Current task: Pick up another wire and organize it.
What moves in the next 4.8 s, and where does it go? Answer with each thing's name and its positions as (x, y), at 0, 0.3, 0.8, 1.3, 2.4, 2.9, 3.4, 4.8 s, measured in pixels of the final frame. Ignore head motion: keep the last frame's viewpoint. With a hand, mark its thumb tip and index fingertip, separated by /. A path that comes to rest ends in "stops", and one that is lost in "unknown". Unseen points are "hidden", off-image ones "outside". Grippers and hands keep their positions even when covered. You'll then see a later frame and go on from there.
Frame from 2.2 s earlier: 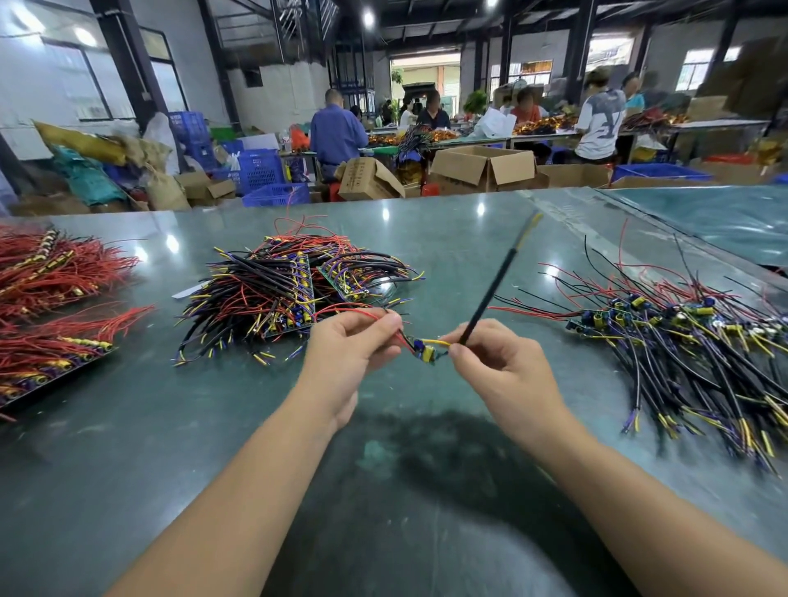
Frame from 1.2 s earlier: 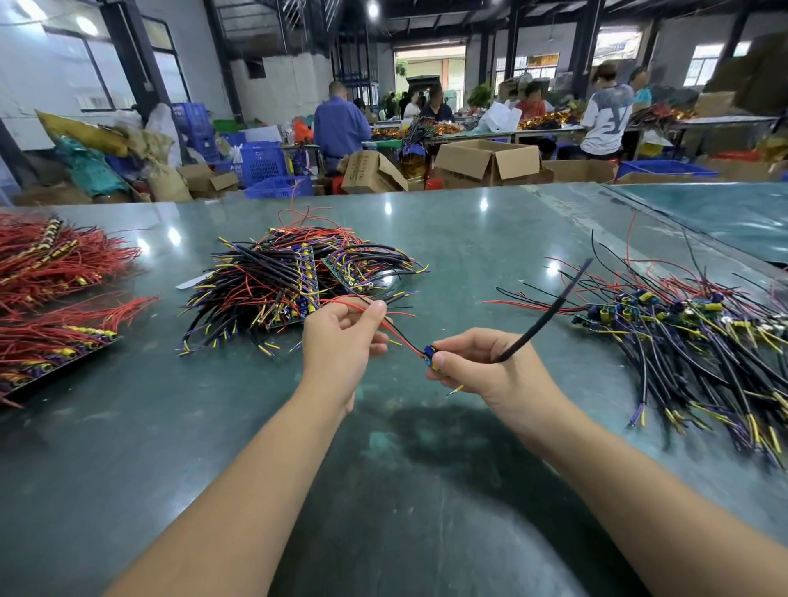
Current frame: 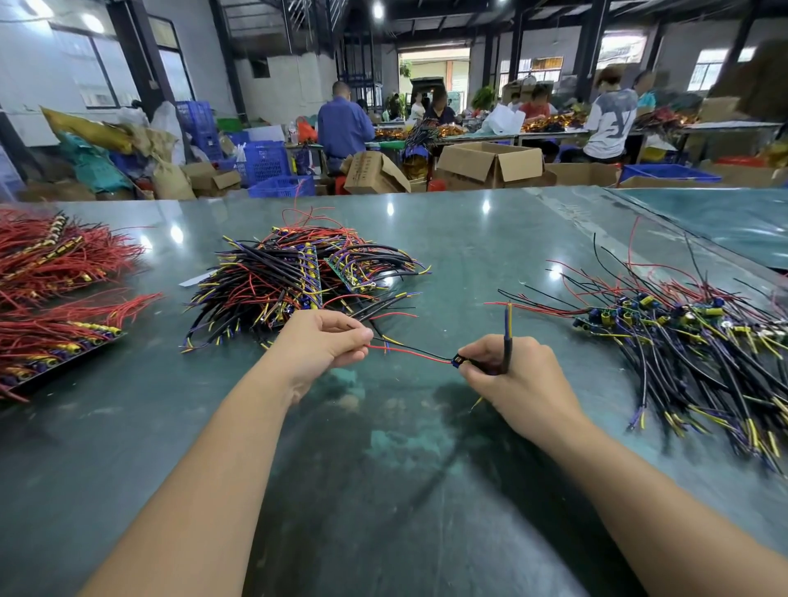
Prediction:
black and red wire assembly with small circuit board: (459, 361) (463, 364) (453, 373) (440, 339) (419, 320) (419, 324) (429, 339) (394, 316)
left hand: (370, 335)/(368, 336) (365, 338)/(365, 337) (358, 327)/(359, 323) (446, 328)/(453, 322) (411, 300)/(422, 315) (416, 299)/(423, 317) (425, 316)/(433, 326) (417, 318)/(407, 307)
right hand: (465, 368)/(461, 371) (469, 369)/(460, 372) (461, 378)/(453, 379) (443, 349)/(437, 331) (463, 335)/(463, 328) (451, 340)/(469, 339) (463, 346)/(492, 341) (542, 305)/(527, 305)

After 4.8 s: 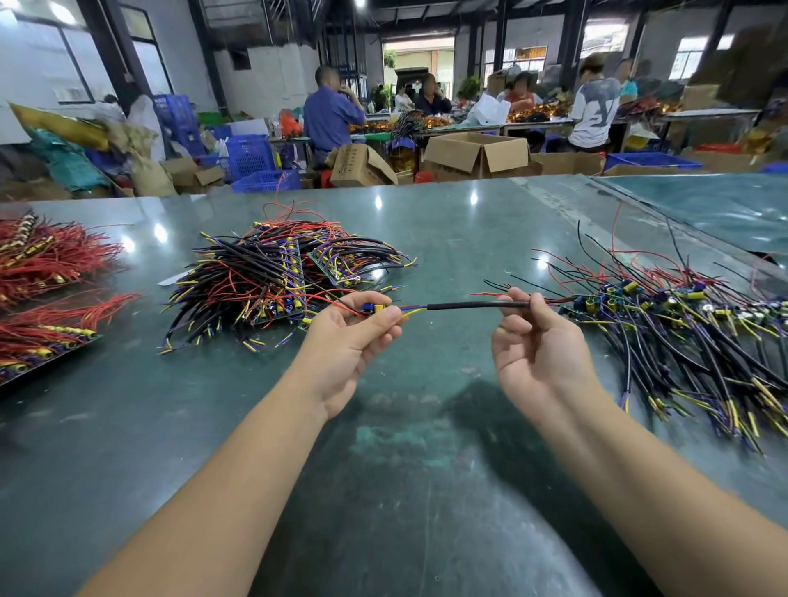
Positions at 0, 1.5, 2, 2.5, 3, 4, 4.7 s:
black and red wire assembly with small circuit board: (376, 309) (398, 326) (393, 337) (409, 345) (430, 319) (427, 333) (417, 321)
left hand: (399, 311)/(389, 299) (426, 329)/(413, 319) (418, 348)/(408, 332) (419, 326)/(421, 331) (318, 278)/(359, 297) (317, 287)/(356, 304) (308, 277)/(352, 287)
right hand: (526, 294)/(510, 294) (438, 329)/(447, 324) (432, 349)/(439, 351) (441, 352)/(451, 352) (465, 329)/(470, 327) (439, 343)/(431, 319) (423, 333)/(413, 301)

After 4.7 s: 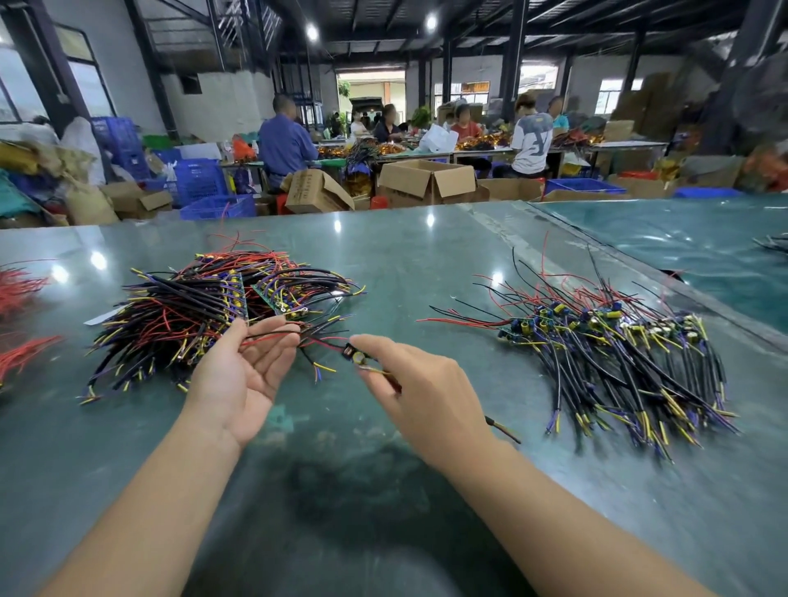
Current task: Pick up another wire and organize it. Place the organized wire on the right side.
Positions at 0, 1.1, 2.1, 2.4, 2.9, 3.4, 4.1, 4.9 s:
black and red wire assembly with small circuit board: (356, 356) (575, 281) hidden hidden hidden hidden hidden hidden
black and red wire assembly with small circuit board: hidden hidden (280, 373) (352, 356) (374, 363) (380, 369) (385, 372) (383, 382)
black and red wire assembly with small circuit board: hidden hidden (263, 371) (334, 353) (356, 358) (361, 364) (365, 368) (362, 378)
left hand: (244, 315)/(288, 325) (320, 323)/(350, 342) (286, 374)/(283, 369) (349, 365)/(338, 359) (361, 372)/(368, 348) (366, 374)/(373, 365) (370, 378)/(381, 363) (366, 384)/(379, 371)
right hand: (360, 368)/(350, 337) (577, 294)/(581, 299) (402, 381)/(377, 382) (364, 364)/(374, 355) (371, 374)/(363, 360) (374, 369)/(366, 365) (382, 374)/(375, 368) (380, 386)/(371, 378)

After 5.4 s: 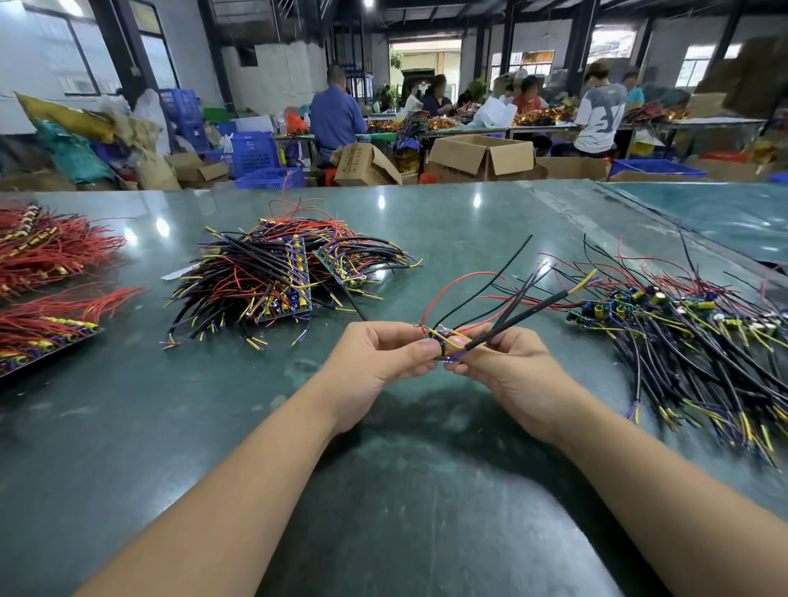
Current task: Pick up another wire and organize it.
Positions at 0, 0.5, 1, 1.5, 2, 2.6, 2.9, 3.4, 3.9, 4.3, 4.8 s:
black and red wire assembly with small circuit board: (456, 348) (446, 347) (461, 329) (453, 349) (435, 367) (442, 358) (435, 360) (444, 356) (444, 359) (446, 357) (434, 350)
black and red wire assembly with small circuit board: (437, 343) (429, 342) (413, 321) (346, 307) (350, 313) stops
left hand: (437, 349)/(447, 342) (426, 342)/(443, 337) (408, 322)/(425, 321) (337, 311)/(322, 299) (435, 337)/(446, 336) (438, 350)/(443, 343) (422, 339)/(423, 335) (431, 348)/(416, 338) (419, 349)/(412, 303) (350, 324)/(347, 285) (423, 329)/(444, 339)
right hand: (445, 349)/(441, 341) (450, 343)/(441, 344) (461, 326)/(458, 331) (446, 340)/(435, 334) (416, 381)/(426, 354) (422, 372)/(432, 365) (429, 356)/(445, 366) (427, 361)/(440, 370) (427, 355)/(448, 367) (435, 345)/(447, 357) (430, 349)/(439, 354)

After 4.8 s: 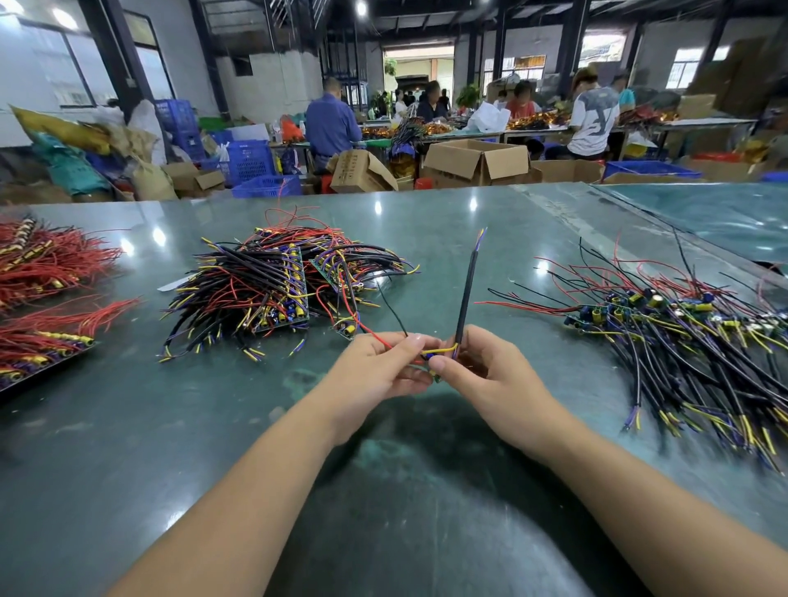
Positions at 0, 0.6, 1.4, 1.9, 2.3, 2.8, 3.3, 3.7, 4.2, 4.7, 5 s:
black and red wire assembly with small circuit board: (433, 359) (420, 346) (434, 347) (427, 336) (423, 331) (428, 333) (427, 347) (426, 343) (432, 351) (417, 344) (416, 347)
left hand: (421, 338)/(443, 348) (399, 329)/(421, 338) (426, 365)/(436, 336) (413, 329)/(419, 331) (409, 321)/(415, 325) (412, 332)/(420, 329) (428, 327)/(444, 338) (425, 333)/(431, 332) (434, 343)/(441, 346) (426, 338)/(429, 338) (423, 341)/(426, 335)
right hand: (429, 359)/(438, 363) (426, 353)/(443, 367) (462, 343)/(463, 336) (458, 341)/(461, 331) (451, 342)/(444, 347) (462, 330)/(457, 330) (458, 335)/(453, 332) (447, 344)/(436, 347) (443, 347)/(447, 352) (439, 349)/(436, 352) (438, 354)/(443, 346)

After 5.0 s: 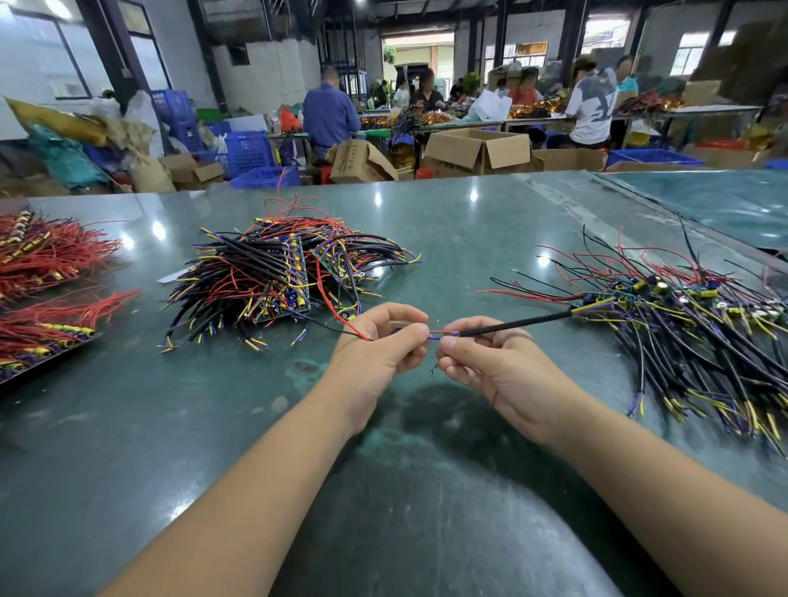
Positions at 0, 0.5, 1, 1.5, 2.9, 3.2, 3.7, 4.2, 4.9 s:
black and red wire assembly with small circuit board: (419, 335) (420, 337) (415, 339) (416, 333) (446, 301) (455, 298) (429, 321) (426, 318) (433, 323)
left hand: (426, 329)/(429, 322) (440, 338)/(446, 329) (437, 347)/(444, 333) (440, 343)/(448, 321) (304, 281)/(351, 292) (387, 283)/(403, 265) (422, 320)/(430, 317) (418, 315)/(426, 311) (426, 323)/(432, 315)
right hand: (441, 342)/(446, 333) (459, 328)/(460, 329) (456, 321)/(454, 337) (460, 322)/(460, 335) (486, 295)/(483, 302) (492, 293)/(489, 303) (460, 327)/(460, 321) (450, 334)/(444, 329) (454, 329)/(453, 314)

